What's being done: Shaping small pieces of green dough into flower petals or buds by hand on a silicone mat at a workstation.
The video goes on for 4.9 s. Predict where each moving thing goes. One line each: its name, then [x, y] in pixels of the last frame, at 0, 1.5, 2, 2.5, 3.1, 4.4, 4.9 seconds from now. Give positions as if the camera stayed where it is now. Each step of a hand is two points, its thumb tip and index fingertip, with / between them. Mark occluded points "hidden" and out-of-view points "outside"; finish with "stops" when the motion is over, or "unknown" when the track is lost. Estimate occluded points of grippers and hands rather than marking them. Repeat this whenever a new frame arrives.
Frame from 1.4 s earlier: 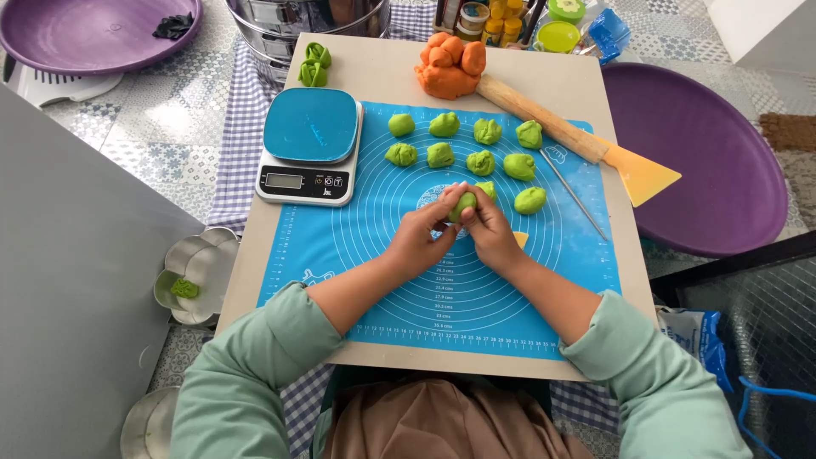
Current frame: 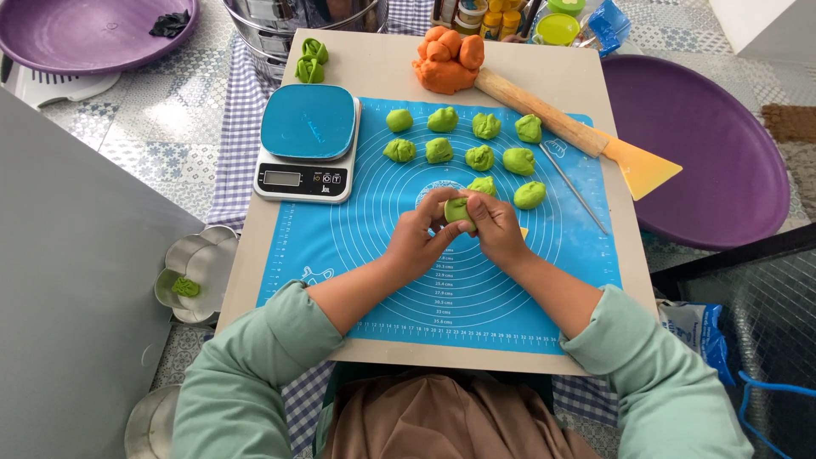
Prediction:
small green dough ball: [458, 210] [439, 204] [443, 211] [438, 207] [427, 204] [443, 214] [449, 221]
left hand: [464, 225]/[459, 195] [446, 206]/[441, 169] [440, 207]/[463, 191] [444, 209]/[451, 197] [452, 205]/[444, 194] [450, 211]/[440, 172] [456, 218]/[444, 172]
right hand: [473, 198]/[451, 193] [456, 214]/[442, 190] [438, 226]/[441, 194] [445, 224]/[450, 183] [489, 373]/[472, 338] [438, 241]/[434, 190] [448, 220]/[437, 209]

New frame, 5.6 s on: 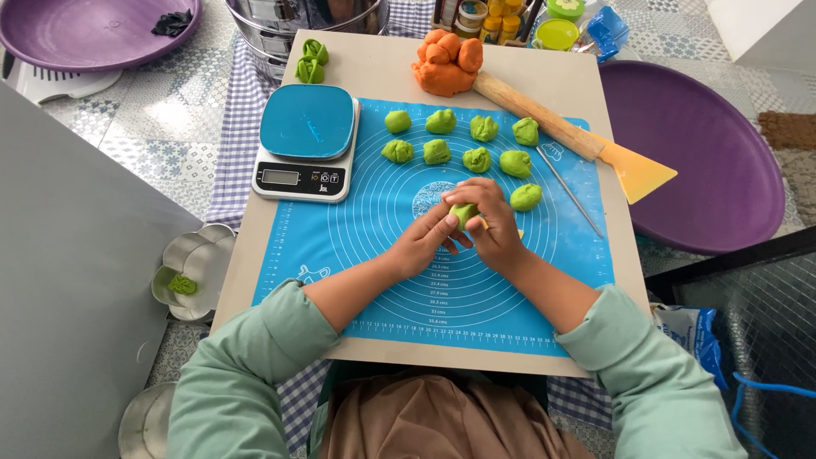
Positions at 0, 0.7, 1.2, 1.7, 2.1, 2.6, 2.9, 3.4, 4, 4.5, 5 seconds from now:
small green dough ball: [465, 215] [462, 224] [448, 213] [442, 213] [438, 216] [449, 214] [451, 217] [440, 208] [429, 207] [439, 208] [443, 216]
left hand: [454, 216]/[470, 196] [456, 218]/[471, 208] [452, 214]/[462, 203] [451, 215]/[460, 203] [437, 213]/[454, 193] [451, 217]/[456, 192] [456, 219]/[462, 194] [443, 206]/[454, 193] [446, 206]/[447, 200] [442, 209]/[446, 189] [441, 213]/[436, 183]
right hand: [471, 229]/[448, 200] [461, 218]/[444, 214] [456, 229]/[436, 188] [443, 237]/[438, 185] [434, 241]/[433, 188] [452, 222]/[437, 202] [456, 215]/[442, 207] [450, 219]/[432, 194] [440, 219]/[435, 184] [442, 221]/[440, 178] [433, 233]/[427, 199]

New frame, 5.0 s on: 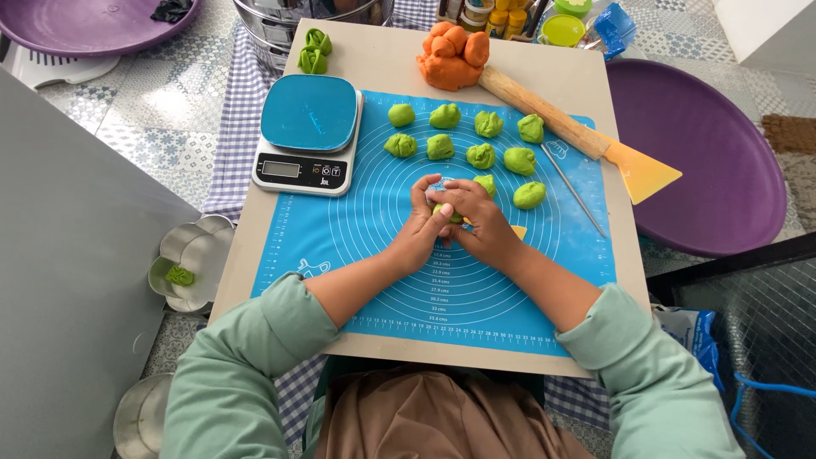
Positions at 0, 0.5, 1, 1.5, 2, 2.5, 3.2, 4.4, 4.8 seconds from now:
small green dough ball: [446, 212] [455, 221] [460, 225] [449, 210] [446, 210] [429, 208] [453, 212] stops
left hand: [444, 208]/[440, 179] [457, 220]/[447, 172] [458, 212]/[469, 184] [447, 202]/[460, 191] [445, 210]/[459, 191] [442, 197]/[445, 195] [451, 206]/[461, 186] [462, 214]/[474, 196] [455, 204]/[472, 196]
right hand: [436, 228]/[431, 195] [455, 220]/[440, 213] [467, 223]/[442, 202] [461, 224]/[450, 173] [444, 220]/[436, 181] [444, 219]/[440, 179] [441, 224]/[434, 196] [459, 208]/[455, 204] [467, 208]/[453, 192]

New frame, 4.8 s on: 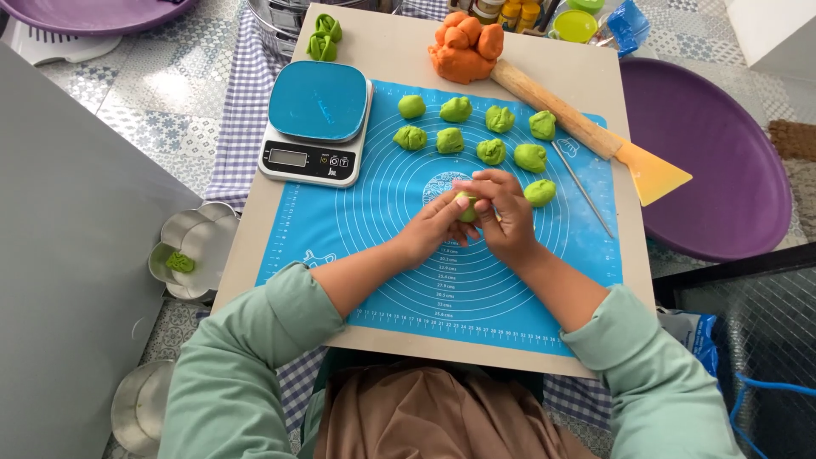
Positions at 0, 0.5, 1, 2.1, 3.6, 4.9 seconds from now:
small green dough ball: [468, 208] [445, 197] [447, 203] [465, 212] [453, 195] [468, 203]
left hand: [464, 199]/[481, 192] [445, 198]/[459, 185] [451, 197]/[463, 191] [474, 212]/[483, 194] [455, 198]/[471, 174] [466, 204]/[468, 172]
right hand: [478, 204]/[465, 187] [457, 212]/[449, 182] [456, 221]/[445, 181] [469, 205]/[467, 205] [458, 208]/[455, 170] [454, 218]/[456, 192]

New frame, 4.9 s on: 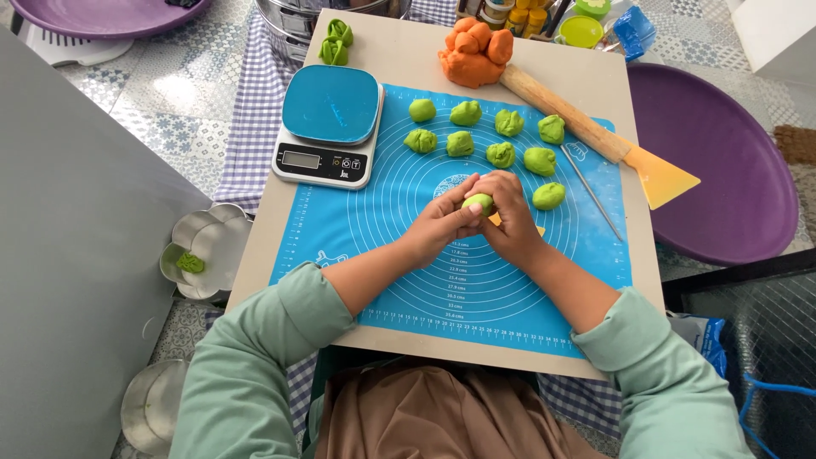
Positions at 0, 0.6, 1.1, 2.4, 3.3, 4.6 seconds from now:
left hand: [476, 206]/[478, 176] [481, 210]/[495, 194] [476, 201]/[485, 201] [482, 211]/[491, 211] [466, 204]/[476, 183] [475, 207]/[486, 192]
right hand: [465, 220]/[467, 194] [502, 237]/[465, 204] [477, 209]/[460, 191] [500, 233]/[463, 193] [464, 222]/[465, 177] [469, 223]/[465, 188]

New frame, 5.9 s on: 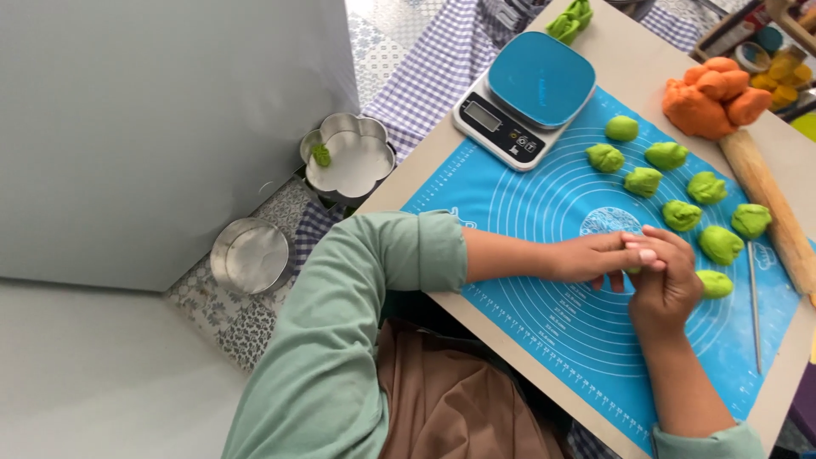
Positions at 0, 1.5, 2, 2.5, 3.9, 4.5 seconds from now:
small green dough ball: [635, 266] [613, 221] [613, 220] [629, 222] [635, 221] [650, 239]
left hand: [650, 254]/[665, 270] [623, 219]/[631, 215] [603, 201]/[621, 201] [615, 226]/[630, 201] [625, 229]/[646, 204] [635, 248]/[652, 203]
right hand: [654, 251]/[636, 244] outside [599, 235]/[630, 200] [625, 228]/[631, 216] [628, 233]/[657, 203] [671, 225]/[654, 222]

